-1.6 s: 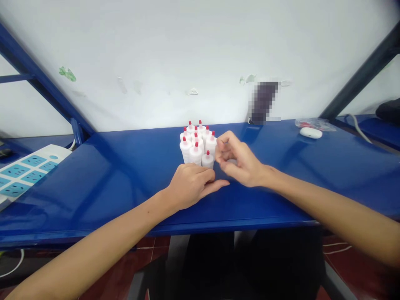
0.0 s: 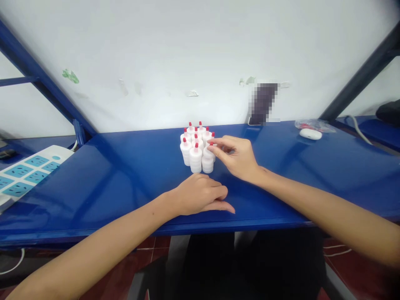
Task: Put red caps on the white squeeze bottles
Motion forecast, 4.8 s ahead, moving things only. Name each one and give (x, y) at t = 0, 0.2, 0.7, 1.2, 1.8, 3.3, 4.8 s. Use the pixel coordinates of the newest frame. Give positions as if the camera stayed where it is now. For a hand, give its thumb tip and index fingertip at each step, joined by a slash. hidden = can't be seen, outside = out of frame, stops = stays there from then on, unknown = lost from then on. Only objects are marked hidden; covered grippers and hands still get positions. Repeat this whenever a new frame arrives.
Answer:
white squeeze bottle with red cap: (208, 160) (208, 161) (207, 157) (207, 157) (207, 157) (207, 159) (222, 177)
small red cap: hidden (224, 197) (223, 173) (215, 168) hidden hidden hidden
left hand: (236, 213)/(216, 201) (235, 209)/(224, 197) (223, 175)/(226, 173) (216, 171)/(217, 167) (222, 184)/(224, 169) (228, 203)/(223, 206) (210, 176)/(199, 191)
right hand: (209, 148)/(207, 145) (209, 150)/(205, 145) (225, 164)/(214, 149) (218, 170)/(210, 163) (219, 171)/(224, 180) (210, 145)/(211, 146) (224, 166)/(228, 170)

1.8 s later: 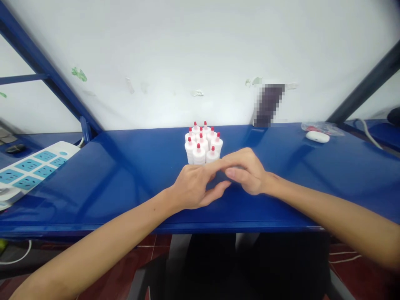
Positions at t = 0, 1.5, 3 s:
white squeeze bottle with red cap: (212, 157) (211, 159) (227, 177)
left hand: (227, 184)/(229, 169) (232, 204)/(226, 207) (215, 175)/(204, 191)
right hand: (224, 171)/(229, 180) (215, 145)/(215, 146) (229, 167)/(233, 170)

